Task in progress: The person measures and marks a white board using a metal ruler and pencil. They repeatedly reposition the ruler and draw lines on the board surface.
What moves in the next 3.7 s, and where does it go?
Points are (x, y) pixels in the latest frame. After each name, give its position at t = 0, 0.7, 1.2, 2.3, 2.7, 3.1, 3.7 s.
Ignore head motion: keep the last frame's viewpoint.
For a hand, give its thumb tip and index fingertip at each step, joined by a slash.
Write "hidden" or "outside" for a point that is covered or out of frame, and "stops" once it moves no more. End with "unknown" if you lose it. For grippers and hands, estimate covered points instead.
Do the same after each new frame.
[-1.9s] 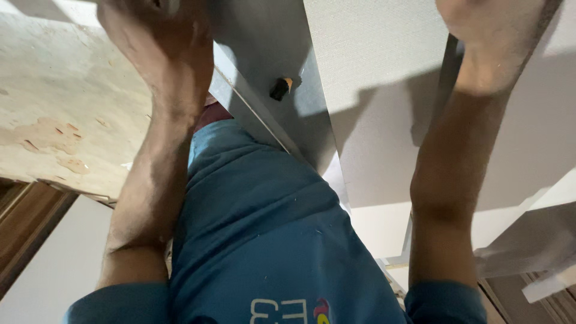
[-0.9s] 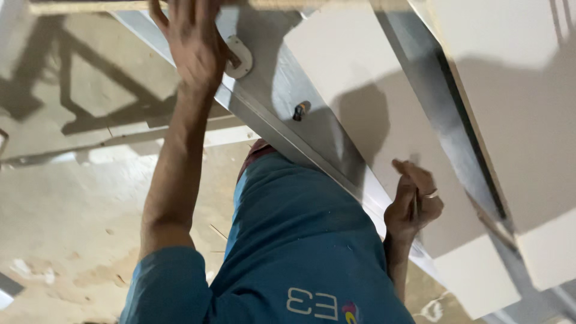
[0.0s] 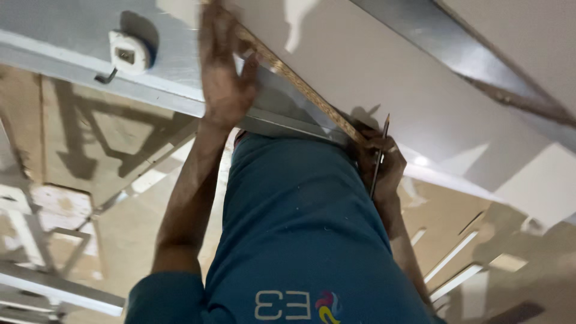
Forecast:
narrow particleboard strip: (279, 67) (259, 64) (262, 67) (266, 67) (268, 68) stops
left hand: (253, 59)/(238, 20) (247, 80)/(192, 21) (244, 81)/(192, 21) (258, 68)/(195, 18) (255, 76)/(195, 20) (249, 85)/(194, 21) (252, 83)/(197, 24)
right hand: (361, 143)/(369, 142) (354, 147)/(362, 149) (354, 144)/(364, 148) (352, 143)/(360, 145) (353, 139)/(361, 142) (353, 142)/(362, 144) (375, 138)/(384, 126)

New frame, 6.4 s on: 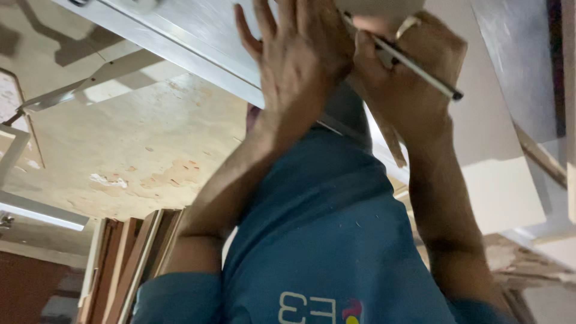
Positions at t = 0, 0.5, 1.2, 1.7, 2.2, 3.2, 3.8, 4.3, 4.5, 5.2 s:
striped pencil: (405, 58) (416, 62) (432, 69) hidden hidden (428, 193) (464, 197) (449, 176) (454, 184) (452, 165)
narrow particleboard strip: (353, 76) (343, 30) (344, 36) (337, 34) (346, 65) (289, 54) (289, 47) stops
long white laminated board: hidden outside outside outside outside outside outside outside (553, 8) outside
left hand: (346, 49)/outside (360, 60)/outside (359, 61)/outside (356, 68)/outside (347, 71)/outside (273, 33)/outside outside outside outside outside

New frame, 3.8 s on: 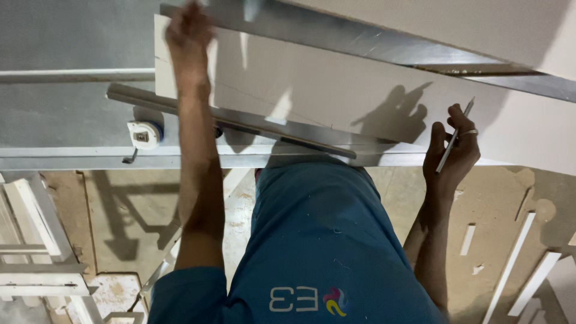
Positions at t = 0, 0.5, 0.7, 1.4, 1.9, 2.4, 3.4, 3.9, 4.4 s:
striped pencil: (455, 136) (423, 129) (441, 133) (429, 123) (430, 118) (430, 117) (446, 144) (425, 142) (413, 139)
long white laminated board: (459, 25) (355, 1) (370, 3) outside (371, 1) outside (330, 60) (327, 63) (338, 76)
left hand: (203, 17)/(201, 5) outside outside (305, 3)/(308, 3) outside/(312, 5) outside (320, 90)/(319, 85) (310, 100)/(298, 82) (314, 102)/(309, 97)
right hand: (438, 123)/(452, 111) (412, 123)/(422, 106) (431, 123)/(441, 111) (422, 112)/(427, 102) (420, 104)/(426, 99) (424, 105)/(426, 99) (434, 127)/(443, 121) (416, 126)/(422, 120) (404, 130)/(408, 122)

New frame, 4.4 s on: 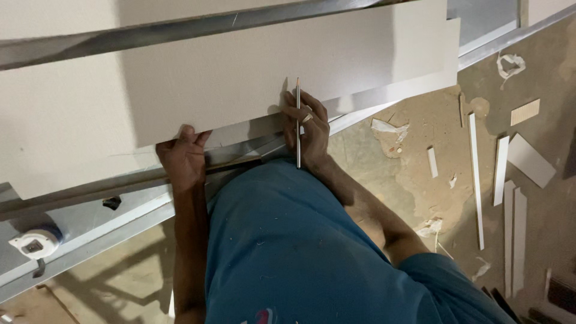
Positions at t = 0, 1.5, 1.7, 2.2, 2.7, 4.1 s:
striped pencil: (298, 122) (341, 118) (327, 130) (293, 136) (434, 112) (279, 130)
white and blue tape measure: (36, 243) (36, 245) (47, 250) (252, 147) (183, 147) (157, 144)
long white laminated board: (212, 90) (249, 84) (257, 92) stops
left hand: (192, 128)/(184, 127) (42, 209)/(8, 229) (42, 221)/outside (263, 150)/(250, 128) (206, 155)/(180, 139) (180, 138)/(167, 132)
right hand: (286, 118)/(286, 109) (325, 112)/(327, 106) (311, 120)/(311, 116) (272, 141)/(271, 135) (416, 96)/(409, 94) (262, 129)/(255, 128)

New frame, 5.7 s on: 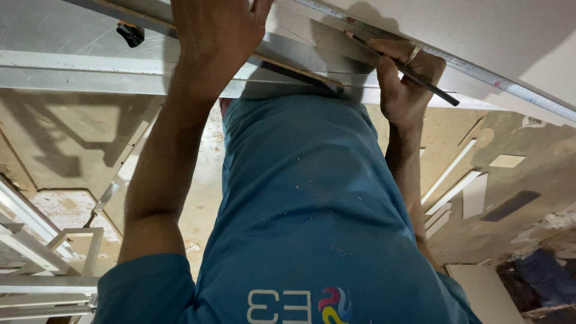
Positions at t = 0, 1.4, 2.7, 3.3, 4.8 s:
striped pencil: (403, 68) (420, 61) outside hidden hidden
right hand: (384, 57)/(374, 45) (400, 54)/(389, 38) outside outside unknown

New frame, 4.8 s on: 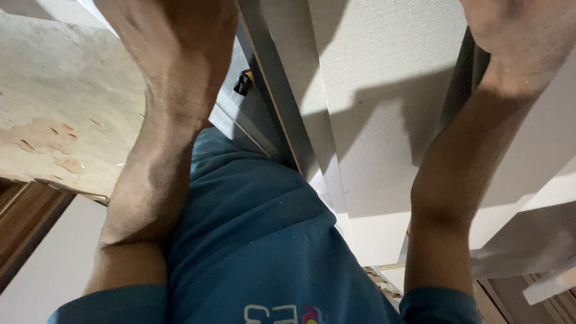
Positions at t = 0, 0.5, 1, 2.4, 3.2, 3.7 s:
narrow particleboard strip: (268, 72) (268, 72) (268, 72) (298, 123) (293, 113) (295, 116)
left hand: outside outside outside (301, 105)/(301, 26) (273, 86)/(271, 4) (257, 92)/(261, 12)

